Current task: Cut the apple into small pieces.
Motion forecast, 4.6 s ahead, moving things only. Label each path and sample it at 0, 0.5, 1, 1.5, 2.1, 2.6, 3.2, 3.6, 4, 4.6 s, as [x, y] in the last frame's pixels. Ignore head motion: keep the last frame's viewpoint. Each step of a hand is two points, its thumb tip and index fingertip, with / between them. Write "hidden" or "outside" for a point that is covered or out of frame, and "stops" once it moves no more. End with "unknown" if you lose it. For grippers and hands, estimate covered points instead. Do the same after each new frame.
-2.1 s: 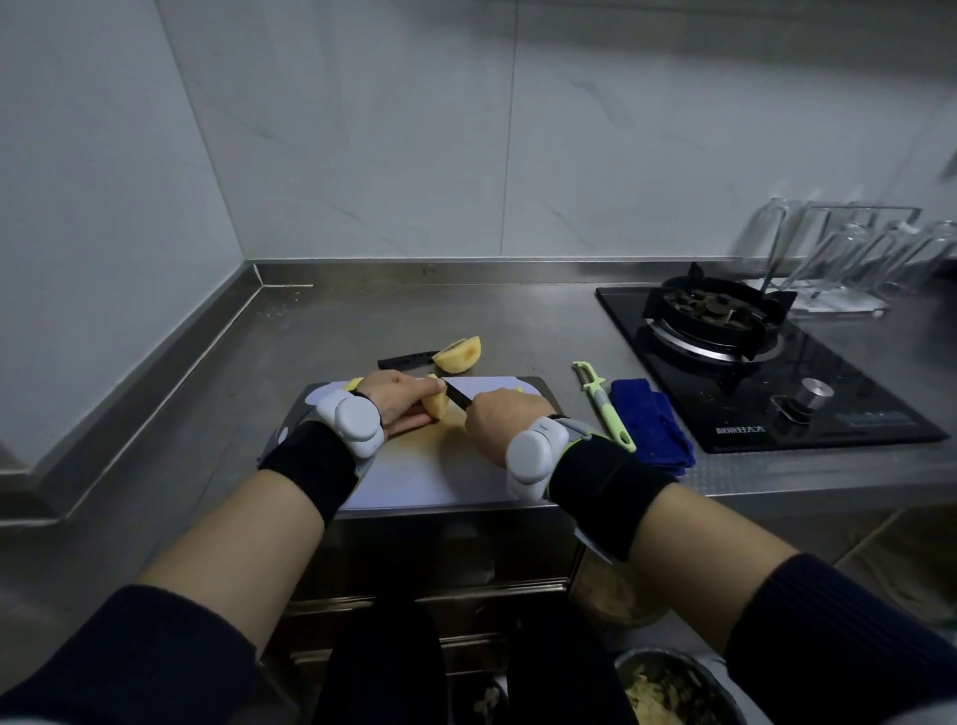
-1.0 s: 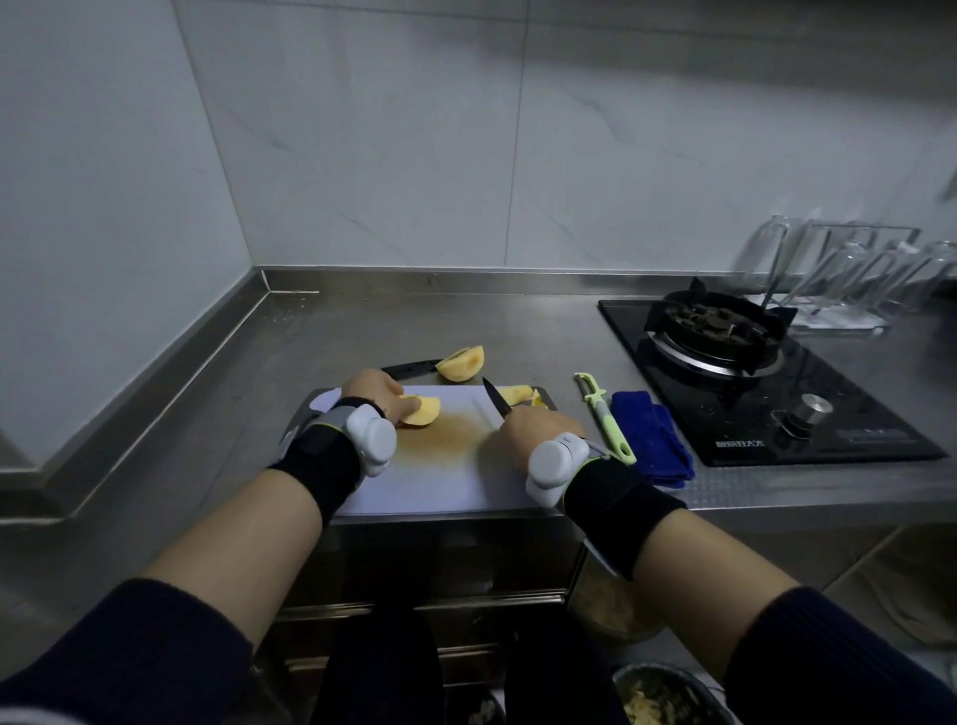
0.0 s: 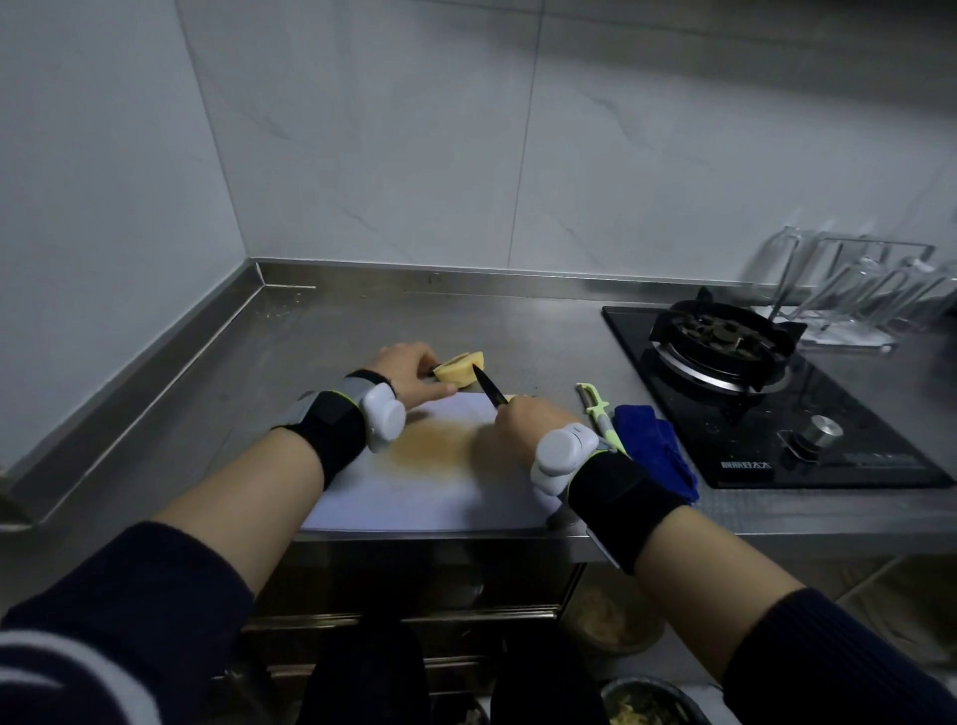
black paring knife: [492, 390] [518, 366] [522, 370] [484, 394] [488, 383] [489, 381] [496, 356] [480, 368] [484, 373] [521, 368]
peeled apple wedge: [459, 369] [474, 359] [466, 368] [447, 419] [456, 412] [466, 404] [466, 395] [455, 364] [474, 381] [474, 385]
left hand: [456, 388]/[432, 369] [485, 362]/[435, 349] [483, 393]/[456, 350] [470, 448]/[436, 395] [450, 410]/[445, 391] [467, 397]/[462, 385] [467, 395]/[454, 377] [467, 368]/[446, 354] [479, 382]/[471, 370] [446, 363]/[468, 374]
right hand: [512, 423]/[515, 432] [527, 413]/[531, 414] [529, 400]/[533, 416] [501, 419]/[510, 445] [497, 403]/[492, 433] [492, 399]/[491, 435] [507, 385]/[510, 398] [502, 401]/[503, 402] [512, 409]/[511, 407] [528, 392]/[539, 400]

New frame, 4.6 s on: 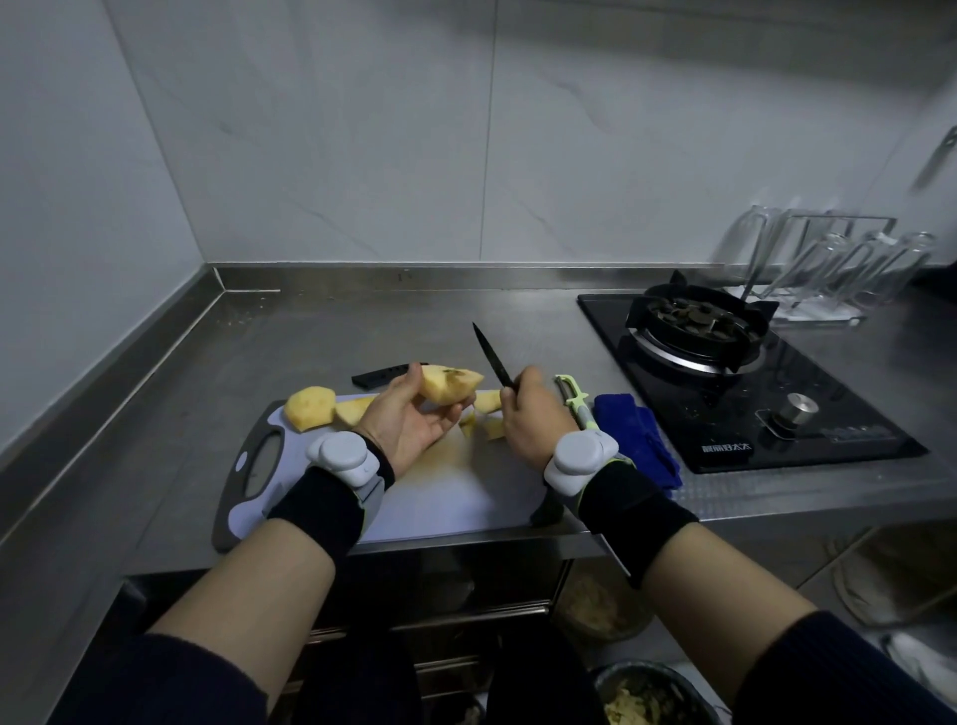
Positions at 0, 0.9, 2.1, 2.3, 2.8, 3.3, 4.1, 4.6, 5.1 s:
black paring knife: [496, 363] [474, 370] [450, 380] [451, 379] [460, 365] [498, 381] [450, 418] [441, 415] [437, 431]
peeled apple wedge: [449, 384] [441, 391] [428, 380] [429, 381] [426, 383] [434, 409] [420, 425] [416, 421] [413, 421]
left hand: [418, 363]/[443, 373] [448, 379]/[448, 374] [452, 391]/[434, 369] [454, 401]/[432, 368] [452, 398]/[425, 367] [438, 416]/[421, 396] [431, 420]/[406, 406] [439, 438]/[403, 413] [432, 437]/[398, 417]
right hand: [504, 388]/[517, 396] [487, 388]/[500, 411] [473, 413]/[480, 401] [476, 415]/[482, 401] [489, 404]/[492, 393] [509, 408]/[516, 385] [466, 442]/[481, 438] [471, 445]/[475, 441] [450, 455]/[455, 455]

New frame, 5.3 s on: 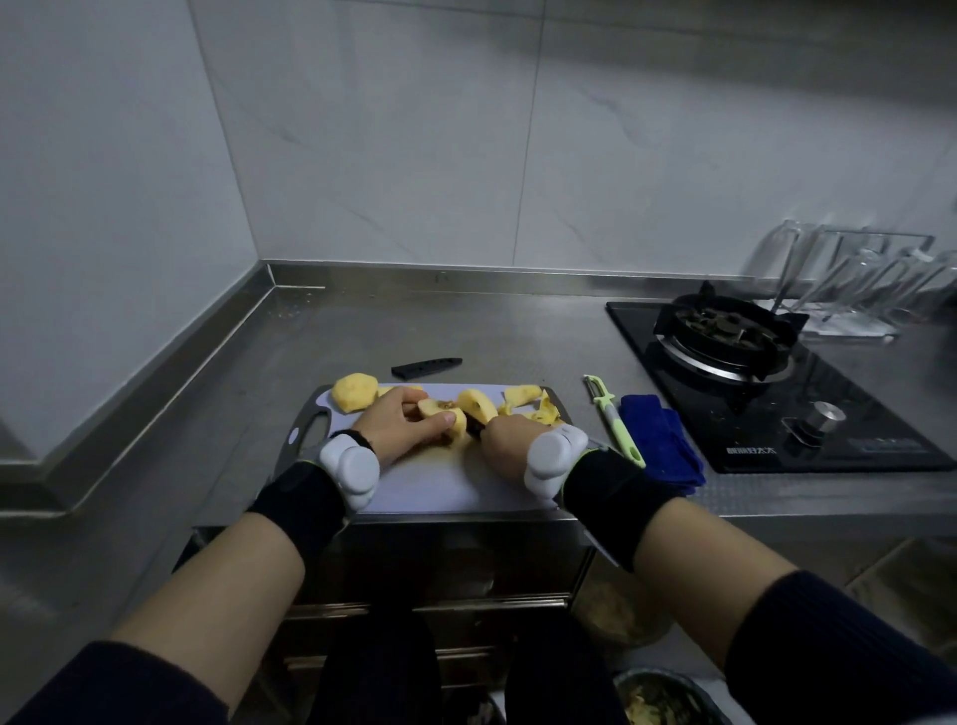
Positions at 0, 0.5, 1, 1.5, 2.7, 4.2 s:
black paring knife: [474, 425] [471, 402] [464, 405] [465, 411] [471, 439] [490, 392]
peeled apple wedge: [443, 416] [443, 424] [447, 423] [448, 426] [429, 436] [443, 410]
left hand: [461, 421]/[428, 407] [441, 402]/[434, 416] [440, 399]/[435, 416] [446, 398]/[433, 411] [418, 415]/[415, 413] [462, 397]/[457, 391]
right hand: [490, 437]/[495, 443] [506, 422]/[507, 424] [499, 424]/[503, 427] [505, 432]/[503, 428] [496, 461]/[502, 466] [511, 420]/[516, 426]

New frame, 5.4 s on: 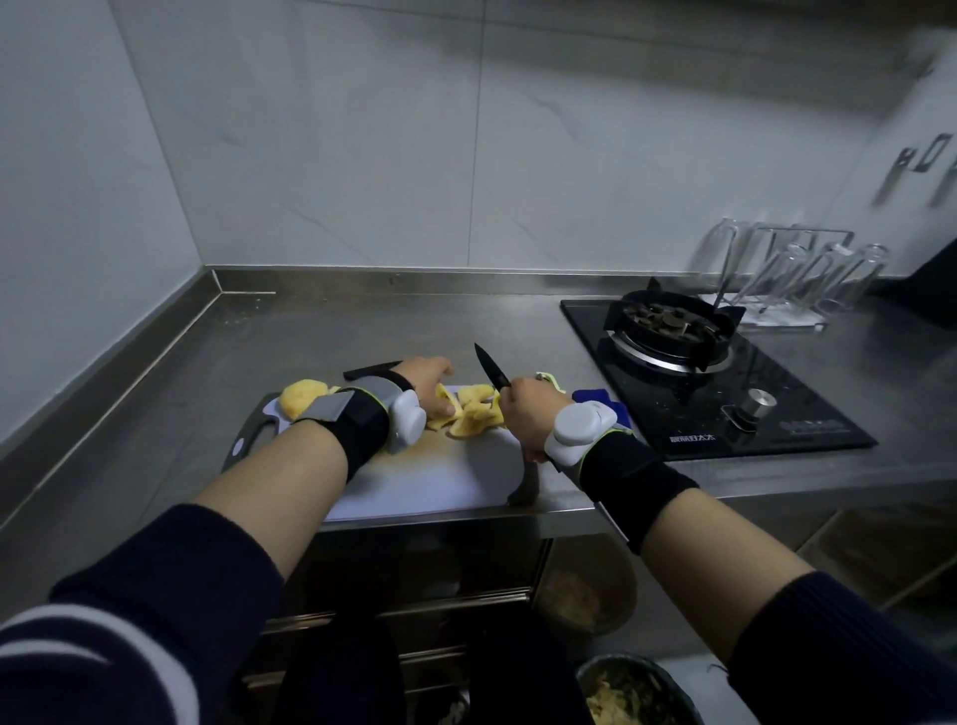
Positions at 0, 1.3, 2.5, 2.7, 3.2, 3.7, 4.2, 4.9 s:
black paring knife: [493, 371] [446, 417] [449, 415] [448, 418] [473, 425] [456, 423] [454, 416] [488, 404]
small peeled apple chunk: [444, 407] [419, 421] [422, 421] [423, 420] [406, 431] [367, 420] [396, 446] [438, 438]
pile of apple core scraps: [478, 410] [478, 410] [478, 410] [478, 410] [478, 410] [478, 410] [478, 410] [496, 394]
left hand: [452, 412]/[446, 372] [425, 402]/[412, 406] [433, 396]/[425, 414] [436, 396]/[422, 411] [391, 417]/[391, 411] [377, 425]/[379, 394] [409, 463]/[398, 430] [441, 449]/[434, 423]
right hand: [522, 411]/[514, 403] [466, 434]/[472, 444] [484, 433]/[484, 439] [482, 438]/[484, 448] [490, 453]/[495, 457] [461, 447]/[471, 449] [473, 439]/[482, 442] [519, 414]/[517, 415]

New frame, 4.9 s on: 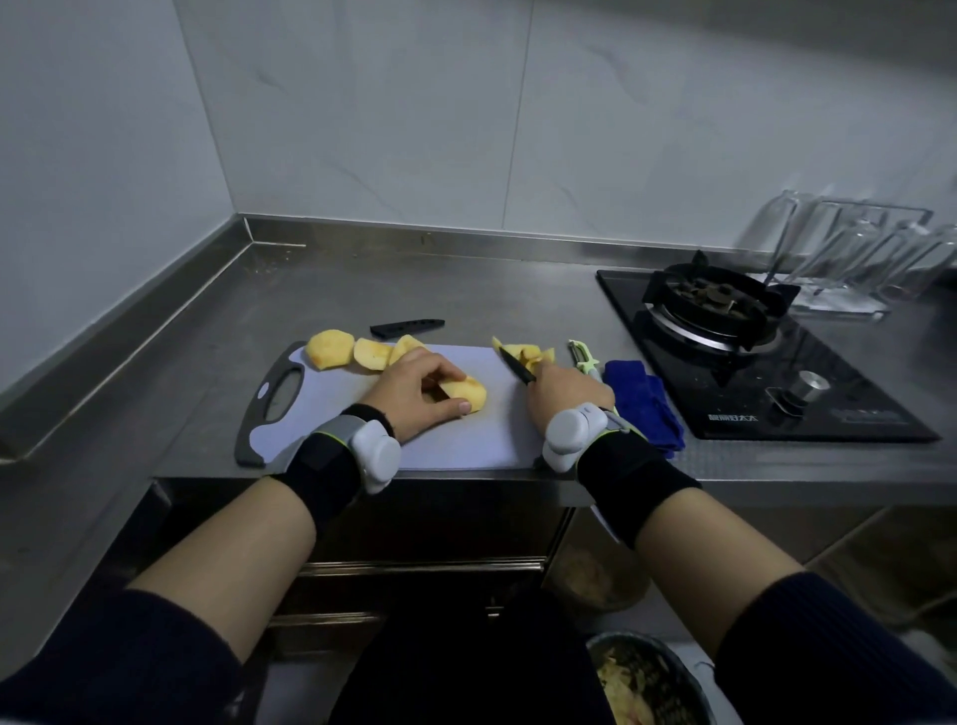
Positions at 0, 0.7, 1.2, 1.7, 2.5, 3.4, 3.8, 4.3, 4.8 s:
black paring knife: [517, 368] [529, 353] [524, 348] [533, 341] [495, 366] stops
pile of apple core scraps: [528, 356] [557, 347] [553, 347] [561, 347] [564, 359] stops
left hand: [467, 409]/[461, 382] [480, 391]/[474, 373] [480, 390]/[475, 374] [481, 393]/[474, 375] [479, 388]/[469, 371] stops
right hand: [550, 379]/[546, 382] [553, 380]/[546, 390] [544, 362]/[547, 371] [554, 363]/[558, 370] [515, 382]/[529, 395] [521, 393]/[528, 402] [508, 383]/[525, 399] stops

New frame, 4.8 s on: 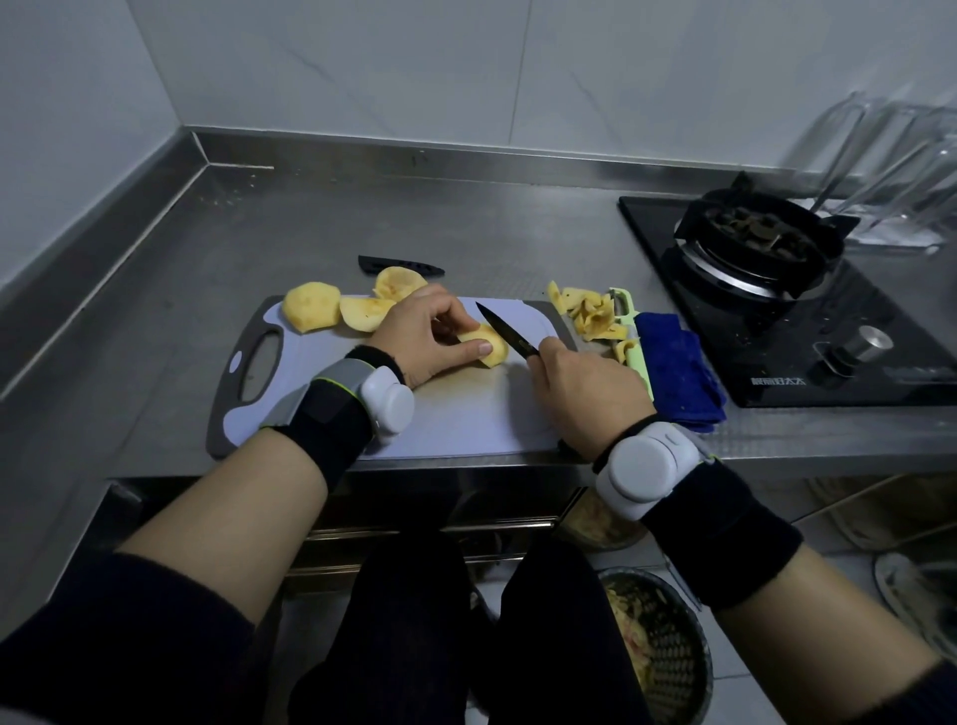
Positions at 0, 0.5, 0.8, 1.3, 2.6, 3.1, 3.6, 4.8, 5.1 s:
black paring knife: [510, 333] [513, 355] [507, 339] [502, 329] [508, 324] [504, 334] [501, 333] [504, 350] [510, 323]
right hand: [530, 352]/[550, 365] [540, 367]/[544, 372] [541, 364]/[543, 370] [534, 352]/[541, 360] [544, 356]/[548, 363] [538, 357]/[545, 366] [535, 364]/[536, 369] [528, 364]/[530, 368] [544, 356]/[549, 375]

